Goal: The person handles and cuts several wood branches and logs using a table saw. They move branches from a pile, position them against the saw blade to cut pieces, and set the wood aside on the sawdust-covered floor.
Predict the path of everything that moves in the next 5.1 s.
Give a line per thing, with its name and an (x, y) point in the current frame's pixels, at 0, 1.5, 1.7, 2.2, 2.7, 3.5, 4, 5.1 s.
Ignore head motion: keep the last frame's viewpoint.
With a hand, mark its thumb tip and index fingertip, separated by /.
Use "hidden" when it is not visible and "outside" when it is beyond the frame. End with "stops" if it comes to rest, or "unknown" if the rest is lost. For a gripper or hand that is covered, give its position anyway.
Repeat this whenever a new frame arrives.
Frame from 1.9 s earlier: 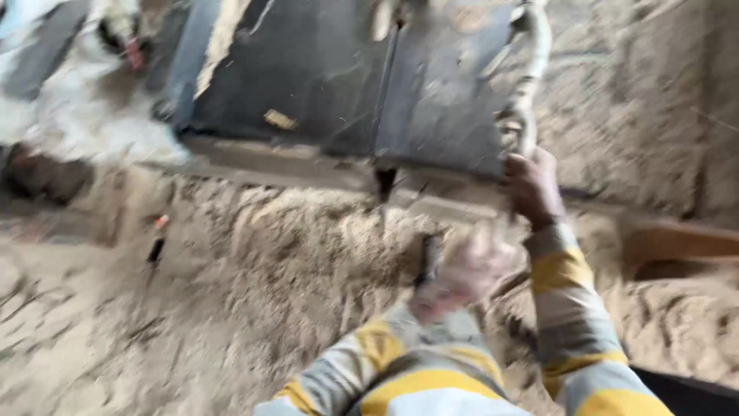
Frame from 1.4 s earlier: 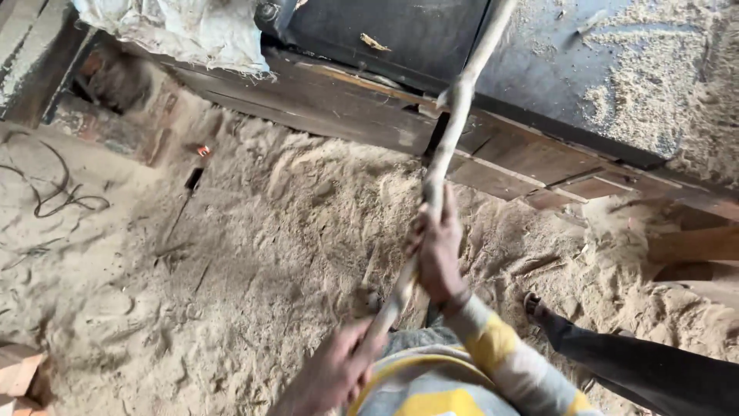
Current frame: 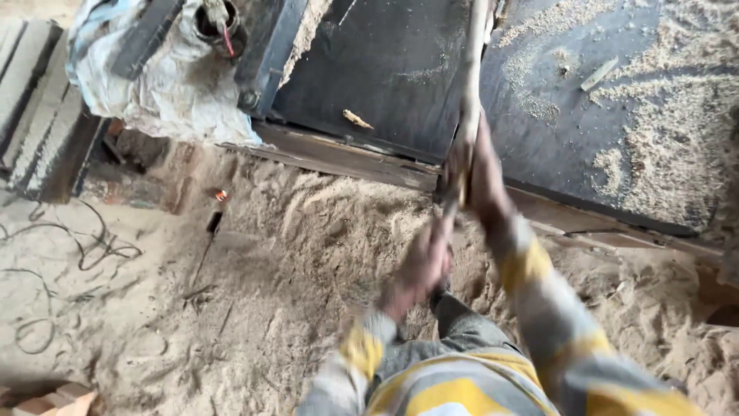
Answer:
thin long knobby branch: (472, 64) outside outside hidden hidden hidden hidden hidden
pale forked branch: hidden outside outside (524, 150) (369, 266) (409, 187) (442, 123) (460, 66)
left hand: (443, 220)/(453, 215) (577, 72)/(568, 93) (629, 76)/(591, 59) (435, 324)/(432, 280) outside/(364, 410) (431, 343)/(442, 350) (469, 269)/(482, 276) (447, 208)/(442, 199)
right hand: (482, 125)/(470, 124) (729, 223)/outside (707, 209)/(721, 211) (472, 243)/(480, 232) (344, 355)/(386, 320) (415, 262)/(449, 228) (461, 252)/(482, 221) (440, 173)/(472, 151)

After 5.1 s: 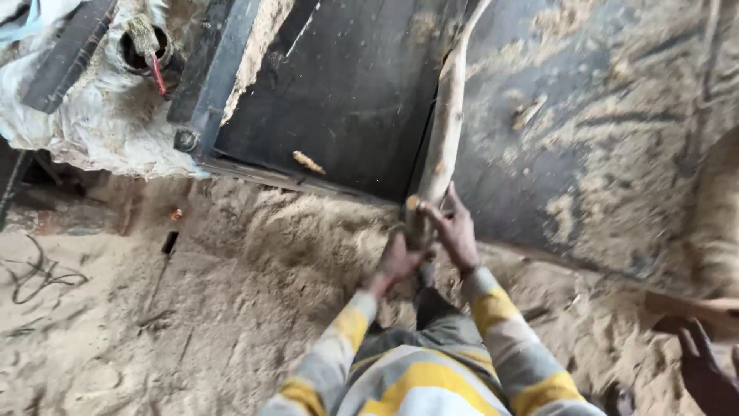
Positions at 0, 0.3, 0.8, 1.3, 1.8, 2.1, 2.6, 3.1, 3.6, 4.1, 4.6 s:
pale forked branch: (450, 95) (444, 106) (471, 69) (492, 32) hidden hidden hidden hidden hidden hidden hidden
curved tan branch with side stub: (718, 202) (718, 202) (718, 202) outside (627, 260) (475, 297) (476, 234) (504, 178) (464, 218) (489, 137) (463, 198)
left hand: (432, 240)/(426, 227) (418, 241)/(392, 208) (445, 174)/(419, 142) (432, 194)/(406, 166) (513, 327)/(500, 303) (509, 390)/(475, 354) (530, 299)/(491, 263) (545, 280)/(487, 235) (538, 285)/(474, 250) (531, 181)/(513, 181) (526, 250)/(489, 236)
right hand: (425, 202)/(458, 177) (411, 199)/(442, 178) (584, 209)/(604, 196) (686, 290)/outside (541, 375)/(577, 333) outside/(511, 389) (513, 367)/(544, 304) (517, 302)/(532, 259) (531, 338)/(531, 290) (524, 233)/(524, 207) (540, 293)/(539, 256)

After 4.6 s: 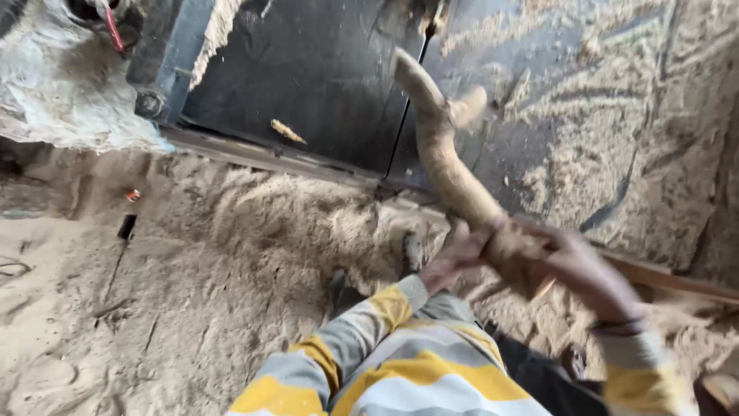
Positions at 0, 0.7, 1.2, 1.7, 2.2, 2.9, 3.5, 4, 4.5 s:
curved tan branch with side stub: (445, 162) (475, 90) (469, 88) (410, 129) (408, 98) (441, 47) outside hidden hidden
thick crooked grey-green log: hidden hidden (710, 231) (710, 231) (710, 231) (710, 231) (710, 231) (627, 231) (619, 282)
left hand: (502, 219)/(464, 210) (530, 101)/(521, 125) (496, 126)/(475, 132) (405, 209)/(400, 204) (396, 173)/(373, 142) (422, 99)/(416, 90) (359, 46)/(366, 53) (358, 292)/(357, 284) outside/(503, 396)
right hand: (517, 259)/(514, 226) (541, 136)/(581, 101) (498, 165)/(518, 143) (374, 251)/(421, 207) (352, 190)/(402, 157) (382, 110)/(419, 88) (553, 233)/(597, 205) (595, 346)/(640, 316) (620, 318)/(610, 317)

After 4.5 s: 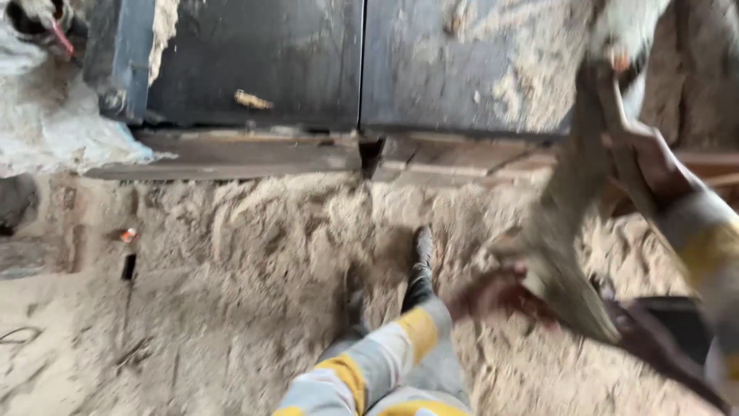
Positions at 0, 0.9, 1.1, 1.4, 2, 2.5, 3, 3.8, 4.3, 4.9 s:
thick crooked grey-green log: (600, 104) (382, 328) (375, 316) (413, 243) (447, 137) (435, 56) (431, 191) (395, 31) outside outside
right hand: (617, 145)/(610, 154) outside outside/(381, 399) (444, 311)/(443, 323) (481, 225)/(480, 238) (461, 130)/(461, 157) (457, 251)/(433, 252) (464, 145)/(447, 162) (466, 55)/(437, 78) (345, 47)/(341, 50)

